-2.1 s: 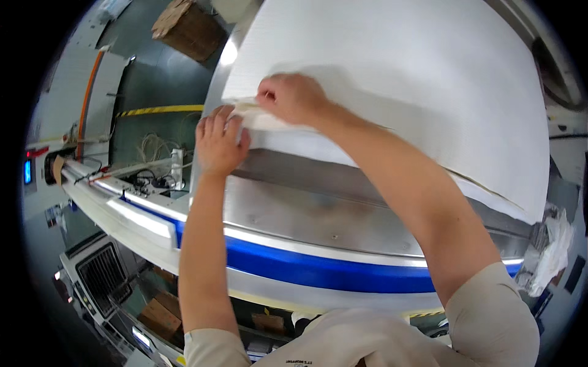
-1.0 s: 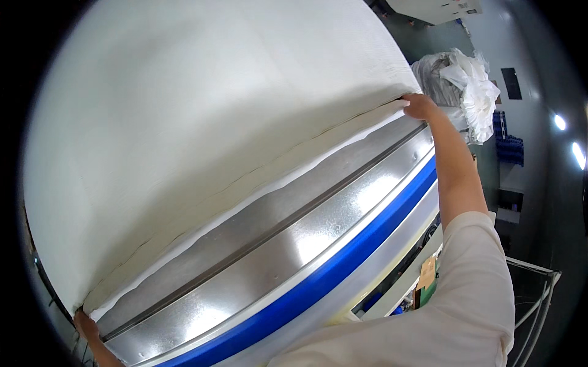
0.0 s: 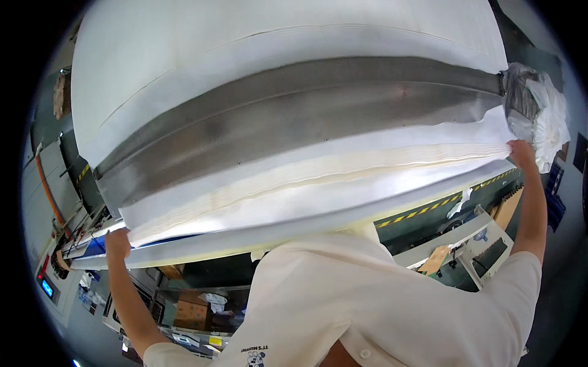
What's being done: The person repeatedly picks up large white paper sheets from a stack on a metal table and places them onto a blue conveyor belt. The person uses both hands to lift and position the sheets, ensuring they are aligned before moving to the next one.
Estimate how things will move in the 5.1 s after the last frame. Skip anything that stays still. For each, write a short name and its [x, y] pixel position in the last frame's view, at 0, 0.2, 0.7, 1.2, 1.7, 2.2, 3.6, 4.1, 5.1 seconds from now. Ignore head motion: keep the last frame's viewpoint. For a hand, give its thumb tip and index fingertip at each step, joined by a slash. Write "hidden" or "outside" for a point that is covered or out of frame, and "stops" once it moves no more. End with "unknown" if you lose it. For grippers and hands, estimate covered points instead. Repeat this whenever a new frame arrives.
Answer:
bundle of white paper sheets: [317, 179] [322, 197] [294, 199] [341, 181] [349, 177] [245, 202] [245, 202] [245, 202] hidden
bundle of white paper sheets: hidden hidden hidden hidden hidden hidden [140, 103] [152, 106] [333, 55]
left hand: [124, 240]/[127, 232] [139, 245]/[141, 242] [120, 236]/[118, 233] [156, 196]/[152, 187] [150, 188]/[147, 180] [131, 158]/[122, 153] [100, 139]/[88, 133] [105, 149]/[95, 146] [93, 152]/[94, 151]
right hand: [513, 151]/[510, 146] [504, 165]/[503, 164] [498, 165]/[499, 165] [496, 171]/[494, 163] [497, 147]/[497, 141] [399, 101]/[399, 98] [96, 113]/[99, 109] [92, 121]/[97, 116] [482, 60]/[486, 65]

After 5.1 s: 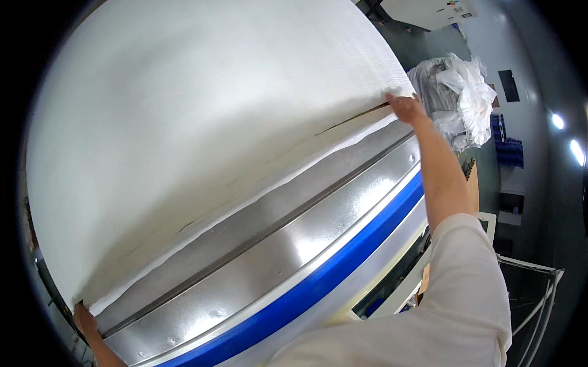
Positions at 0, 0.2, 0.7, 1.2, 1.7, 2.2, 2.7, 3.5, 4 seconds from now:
bundle of white paper sheets: [253, 183] [259, 183] [233, 217] [293, 301] [280, 314] [298, 300] [323, 278] hidden hidden
left hand: [81, 304]/[80, 302] [82, 307]/[80, 304] [73, 327]/[71, 318] outside outside outside/[140, 364] [146, 362]/[142, 359] [217, 333]/[211, 329] [258, 365]/[247, 361]
right hand: [390, 104]/[395, 104] [407, 108]/[404, 104] [444, 102]/[437, 95] [451, 170]/[447, 167] [446, 181]/[446, 181] [438, 190]/[436, 179] [436, 177]/[437, 176] [336, 254]/[336, 251] [294, 359]/[292, 354]

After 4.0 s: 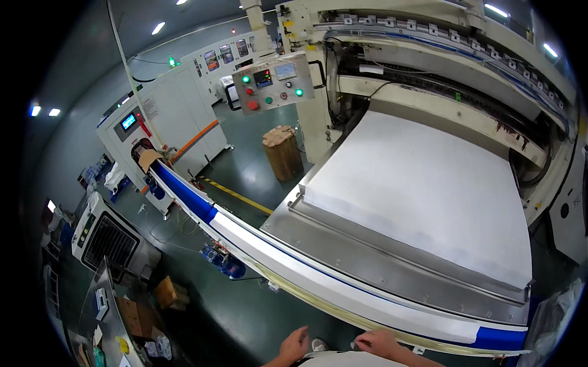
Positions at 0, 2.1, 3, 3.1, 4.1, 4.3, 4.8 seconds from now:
left hand: [309, 338]/[306, 330] [282, 338]/[276, 341] [281, 345]/[277, 348] [281, 346]/[276, 349] [293, 359]/[283, 359] [309, 358]/[308, 358] [318, 354]/[315, 354]
right hand: [359, 345]/[360, 343] [357, 355]/[359, 352] [352, 365]/[353, 359] [351, 366]/[352, 361] [333, 363]/[333, 362] stops

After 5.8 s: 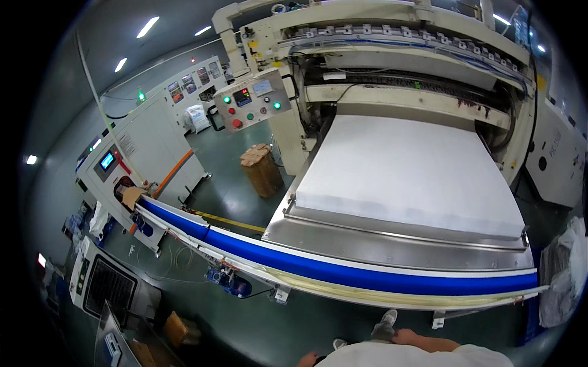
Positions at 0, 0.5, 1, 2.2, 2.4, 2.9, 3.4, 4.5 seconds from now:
left hand: [321, 359]/[317, 358] [318, 363]/[315, 359] [317, 359]/[313, 357] [316, 362]/[314, 358] [315, 362]/[315, 357] [316, 363]/[315, 359] [317, 362]/[315, 359] [332, 351]/[329, 350]
right hand: [390, 339]/[395, 339] [398, 338]/[403, 337] [396, 335]/[399, 333] [395, 336]/[398, 336] [395, 336]/[399, 336] [394, 337]/[398, 336] [393, 337]/[397, 337] [375, 299]/[373, 301]

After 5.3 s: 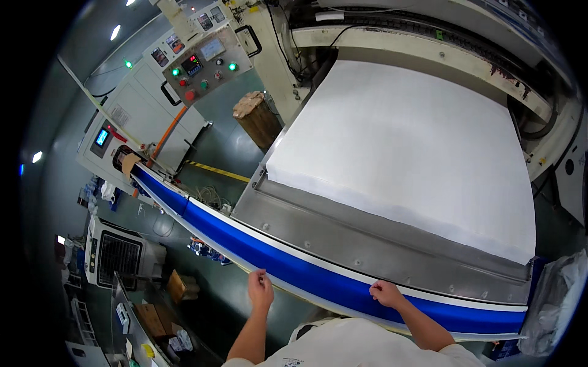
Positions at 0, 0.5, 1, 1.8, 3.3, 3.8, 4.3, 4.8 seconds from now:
bundle of white paper sheets: hidden hidden [331, 191] [319, 185] [318, 195] [315, 196] [341, 200] [387, 224]
left hand: [265, 276]/[264, 273] [293, 215]/[292, 208] [297, 208]/[294, 198] [278, 175]/[276, 163] [273, 186]/[271, 178] [273, 189]/[270, 180] [272, 191]/[274, 180] [268, 185]/[278, 177]
right hand: [372, 290]/[372, 292] [356, 241]/[359, 241] [293, 167]/[296, 169] [291, 162]/[294, 162] [295, 169]/[299, 171] [295, 170]/[299, 172] [300, 189]/[305, 190] [471, 231]/[475, 245]

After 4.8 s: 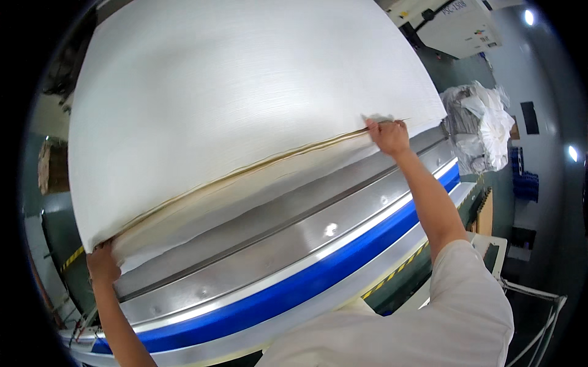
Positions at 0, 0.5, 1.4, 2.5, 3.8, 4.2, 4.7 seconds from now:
bundle of white paper sheets: [257, 188] [321, 159] [310, 213] [310, 285] [329, 272] [387, 215] hidden
left hand: [109, 262]/[107, 241] [96, 253]/[97, 251] [99, 316]/[101, 305] [141, 346]/[136, 342] [295, 328]/[278, 314] [343, 306]/[323, 272] [208, 279]/[198, 272]
right hand: [369, 122]/[379, 133] [432, 122]/[431, 121] [470, 142]/[465, 136] [461, 189]/[461, 188] [385, 249]/[365, 236] [448, 205]/[421, 202] [396, 161]/[393, 161]

